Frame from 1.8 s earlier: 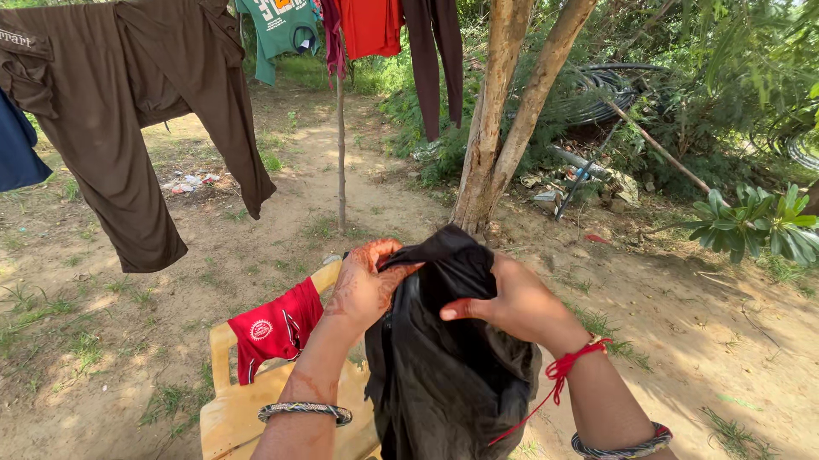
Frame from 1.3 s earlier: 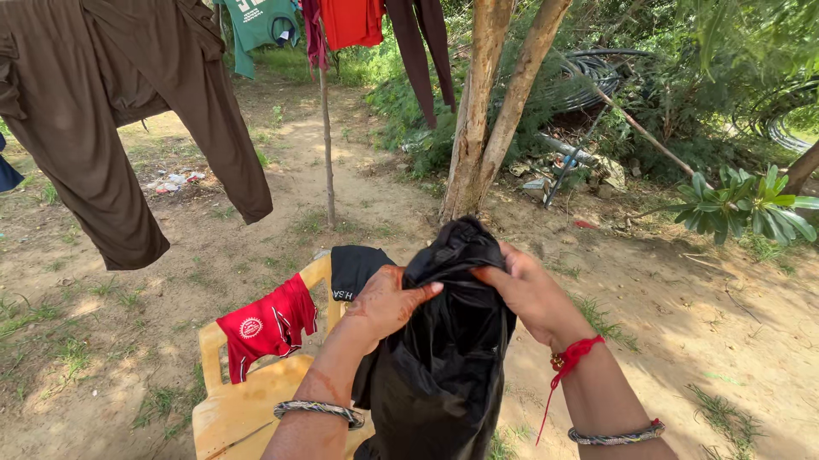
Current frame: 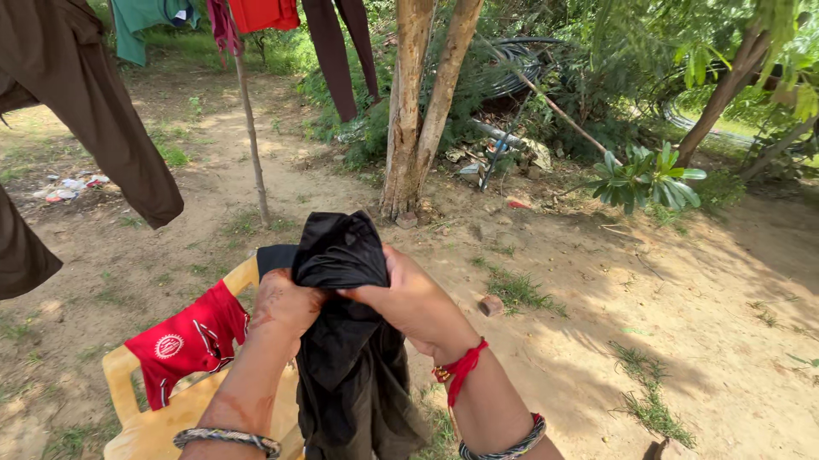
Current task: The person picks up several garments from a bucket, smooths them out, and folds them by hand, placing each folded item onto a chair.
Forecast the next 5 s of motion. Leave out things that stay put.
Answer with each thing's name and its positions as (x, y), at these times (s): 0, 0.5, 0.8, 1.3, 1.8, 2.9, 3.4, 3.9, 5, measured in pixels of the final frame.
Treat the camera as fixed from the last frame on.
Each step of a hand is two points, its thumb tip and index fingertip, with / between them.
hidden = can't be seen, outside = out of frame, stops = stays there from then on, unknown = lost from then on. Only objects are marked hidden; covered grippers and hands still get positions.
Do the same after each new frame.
black shorts: (351, 339) (338, 346) (349, 346) (343, 345) (354, 345) (365, 335) (376, 338) (383, 335) (409, 322)
left hand: (325, 291)/(308, 285) (315, 303)/(304, 281) (344, 297)/(326, 275) (323, 297)/(306, 280) (339, 284)/(315, 265) (333, 279)/(342, 276) (332, 258)/(344, 258) (354, 255)/(331, 284) (393, 271)/(375, 260)
right hand: (352, 291)/(346, 250) (341, 296)/(336, 278) (346, 299)/(358, 274) (356, 289)/(351, 254) (365, 293)/(361, 265) (398, 274)/(389, 241) (392, 282)/(412, 236) (437, 238)/(439, 263) (406, 233)/(406, 227)

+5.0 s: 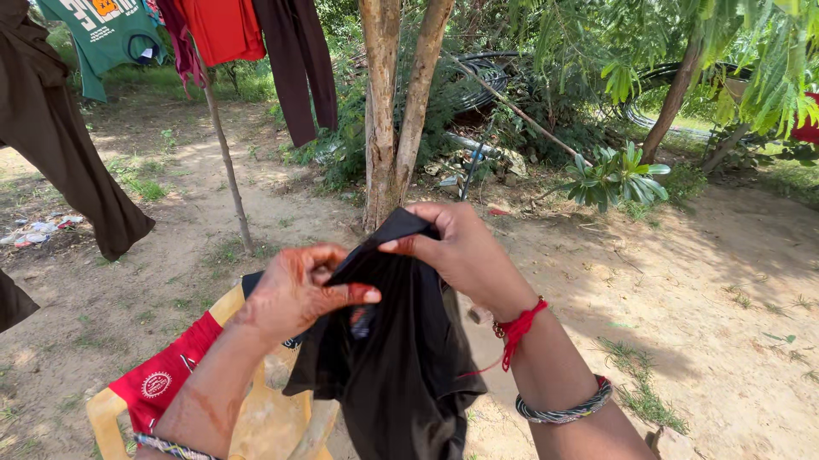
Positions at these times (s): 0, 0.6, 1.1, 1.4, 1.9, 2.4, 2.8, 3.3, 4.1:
black shorts: (394, 345) (402, 360) (372, 349) (378, 359) (389, 365) (369, 370) (363, 377) (364, 378) (372, 370)
left hand: (375, 294)/(356, 282) (405, 270)/(399, 247) (335, 264)/(327, 250) (363, 304)/(328, 264) (368, 300)/(344, 262) (367, 311)/(358, 285) (340, 323)/(328, 309) (357, 326)/(340, 316) (368, 298)/(349, 285)
right hand: (385, 254)/(385, 248) (428, 285)/(449, 189) (381, 289)/(386, 270) (397, 289)/(398, 264) (411, 297)/(414, 264) (381, 324)/(386, 297) (367, 320)/(362, 290) (373, 328)/(370, 297) (388, 309)/(385, 286)

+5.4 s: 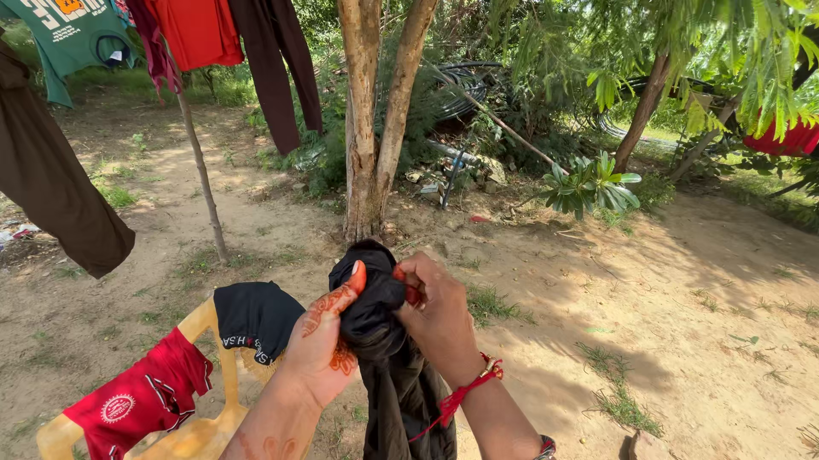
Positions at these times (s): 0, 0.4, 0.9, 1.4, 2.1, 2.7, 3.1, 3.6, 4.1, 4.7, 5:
black shorts: (390, 358) (361, 349) (369, 313) (405, 303) (428, 325) (368, 299) (341, 356) (306, 428) (276, 433) (219, 447) outside
left hand: (350, 282)/(371, 278) (318, 252)/(333, 254) (277, 267)/(281, 295) (400, 195)/(402, 184) (402, 221)/(404, 214) (298, 264)/(263, 271) (239, 338)/(219, 344) (232, 442)/(217, 449) (188, 456)/(186, 452) outside outside
right hand: (394, 298)/(409, 275) (422, 264)/(395, 237) (669, 163)/(679, 147) (459, 272)/(488, 198) (439, 265)/(445, 266) (441, 217)/(430, 214) (377, 235)/(381, 238) (361, 336)/(361, 335) (332, 343)/(335, 338) (260, 342)/(255, 339) (284, 369)/(272, 364)

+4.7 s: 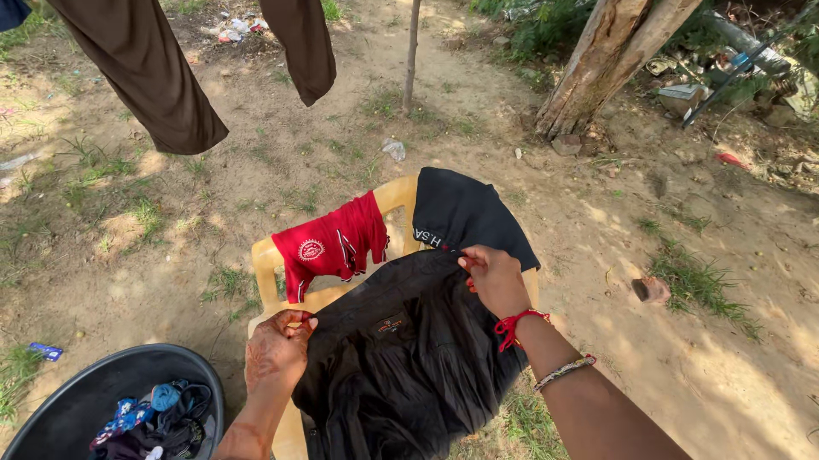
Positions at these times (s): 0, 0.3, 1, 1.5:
black shorts: (403, 358) (425, 386) (425, 419) (412, 418)
left hand: (310, 326)/(304, 326) (335, 334)/(332, 333) (379, 435)/(353, 427) outside/(342, 446)
right hand: (471, 264)/(464, 255) (481, 301)/(469, 287) (454, 396)/(456, 360) (472, 389)/(471, 384)

